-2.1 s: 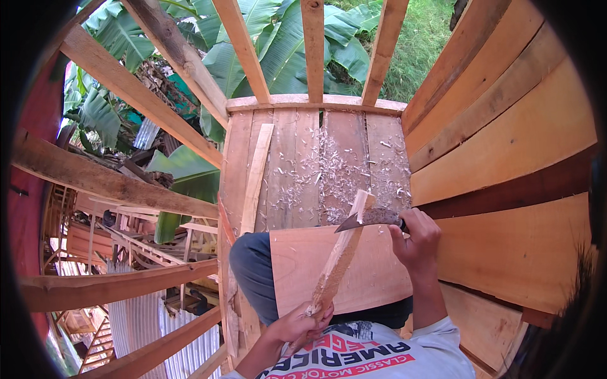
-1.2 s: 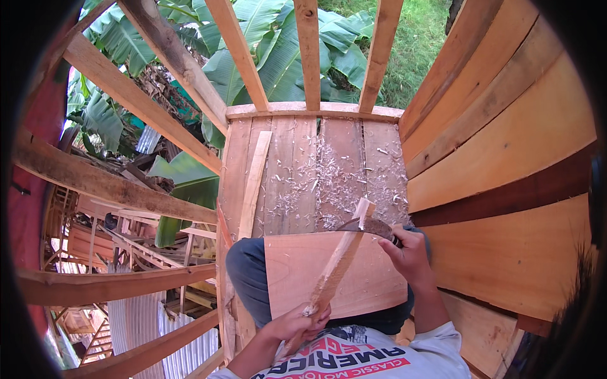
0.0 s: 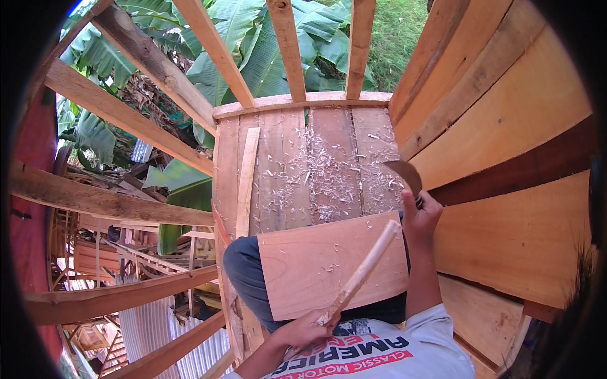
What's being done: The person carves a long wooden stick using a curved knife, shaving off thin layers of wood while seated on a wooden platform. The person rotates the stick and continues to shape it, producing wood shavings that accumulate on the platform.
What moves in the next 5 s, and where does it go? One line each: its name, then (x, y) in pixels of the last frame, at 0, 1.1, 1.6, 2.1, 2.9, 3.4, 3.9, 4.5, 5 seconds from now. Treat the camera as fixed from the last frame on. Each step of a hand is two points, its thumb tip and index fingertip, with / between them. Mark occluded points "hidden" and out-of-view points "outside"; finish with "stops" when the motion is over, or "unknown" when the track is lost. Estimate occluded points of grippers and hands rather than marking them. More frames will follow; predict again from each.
long carved wooden stick: (354, 284) (327, 276) (323, 273) (334, 271) (321, 274) (314, 282) (321, 265) (336, 275) (312, 258)
curved knife: (409, 175) (364, 235) (391, 227) (365, 262) (347, 270) (451, 182) (340, 270) (395, 200) (323, 264)
left hand: (328, 332)/(330, 325) (313, 332)/(315, 322) (314, 325)/(312, 315) (317, 322)/(318, 304) (310, 329)/(311, 322) (310, 330)/(308, 323) (317, 321)/(317, 313) (325, 332)/(325, 325) (309, 315)/(309, 307)
right hand: (395, 198)/(405, 204) (370, 238)/(387, 241) (387, 239)/(395, 244) (367, 268)/(387, 257) (353, 277)/(377, 261) (438, 194)/(440, 214) (343, 279)/(365, 269) (398, 211)/(411, 223) (329, 273)/(352, 266)

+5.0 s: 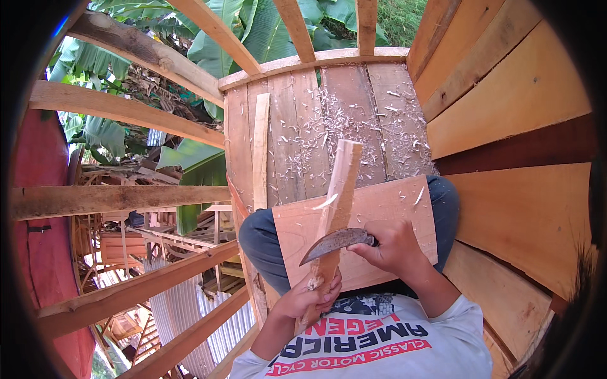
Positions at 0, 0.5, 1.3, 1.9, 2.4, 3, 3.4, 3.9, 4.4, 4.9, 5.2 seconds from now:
long carved wooden stick: (332, 230) (339, 234) (331, 241) (332, 243) (302, 245) (326, 251) (301, 243) (320, 247) (315, 250) (306, 256) (315, 244)
curved knife: (343, 238) (360, 216) (358, 198) (365, 187) (370, 162) (363, 166) (350, 204) (367, 210) (386, 195) (447, 128) (352, 217)
left hand: (330, 295)/(329, 285) (339, 306)/(339, 293) (330, 304)/(330, 293) (331, 308)/(332, 295) (306, 303)/(311, 291) (328, 317)/(329, 305) (308, 306)/(310, 293) (326, 314)/(326, 302) (324, 313)/(322, 301) (319, 318)/(318, 305) (322, 308)/(321, 296)
right hand: (350, 247)/(376, 239) (382, 194)/(409, 197) (358, 213)/(386, 205) (365, 199)/(400, 194) (374, 178)/(399, 184) (385, 159)/(412, 167) (355, 211)/(381, 203) (378, 210)/(402, 210) (390, 207)/(410, 206) (440, 146)/(443, 171) (364, 229)/(382, 227)

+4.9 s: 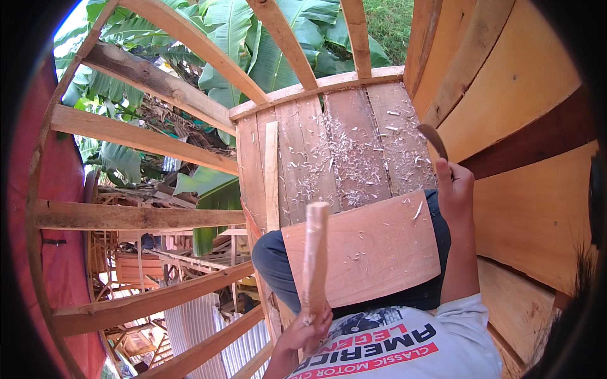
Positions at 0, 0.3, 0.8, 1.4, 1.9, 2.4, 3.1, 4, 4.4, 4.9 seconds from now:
long carved wooden stick: (314, 273) (321, 261) (338, 263) (337, 261) (337, 261) (342, 261) (338, 261) (361, 256) (362, 261) (320, 280)
curved knife: (436, 142) (351, 233) (363, 237) (406, 178) (409, 182) (378, 222) (418, 184) (386, 217) (392, 218) (447, 110)
left hand: (326, 330)/(326, 319) (328, 320)/(327, 309) (326, 321)/(332, 313) (326, 320)/(332, 310) (328, 319)/(331, 312) (326, 321)/(332, 311) (324, 321)/(332, 311) (348, 317)/(351, 308) (348, 326)/(352, 315) (324, 331)/(325, 323)
right hand: (430, 161)/(437, 184) (361, 244)/(380, 242) (388, 260)/(381, 261) (406, 226)/(400, 228) (408, 229)/(402, 233) (396, 251)/(387, 250) (419, 225)/(411, 234) (393, 236)/(395, 234) (388, 227)/(409, 218) (419, 143)/(436, 165)

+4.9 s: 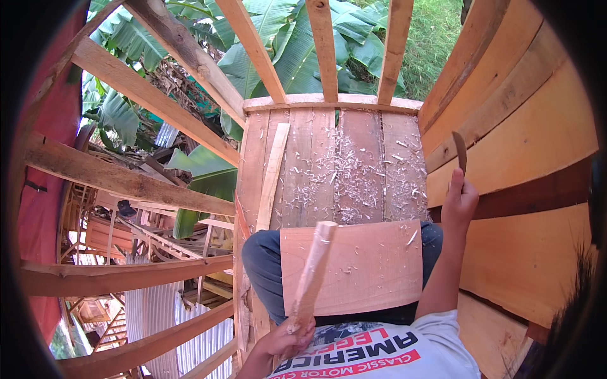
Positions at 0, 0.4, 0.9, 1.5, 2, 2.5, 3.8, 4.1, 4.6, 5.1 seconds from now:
long carved wooden stick: (308, 286) (308, 277) (308, 313) (314, 317) (309, 322) (308, 322) (311, 323) (311, 322) (314, 321) (316, 327)
curved knife: (461, 154) (353, 225) (344, 273) (350, 265) (419, 187) (401, 195) (378, 229) (360, 264) (342, 285) (349, 276)
left hand: (305, 337)/(306, 329) (298, 332)/(305, 325) (290, 343)/(300, 344) (296, 344)/(309, 346) (289, 354)/(304, 354) (294, 352)/(305, 350) (294, 351)/(306, 350) (304, 352)/(305, 350) (308, 353)/(306, 347) (308, 357)/(307, 350)
right hand: (431, 177)/(439, 199) (360, 233)/(381, 233) (353, 279)/(370, 281) (353, 272)/(380, 271) (403, 208)/(421, 221) (390, 214)/(412, 224) (381, 237)/(407, 240) (361, 273)/(385, 277) (344, 293)/(370, 291) (355, 282)/(382, 283)

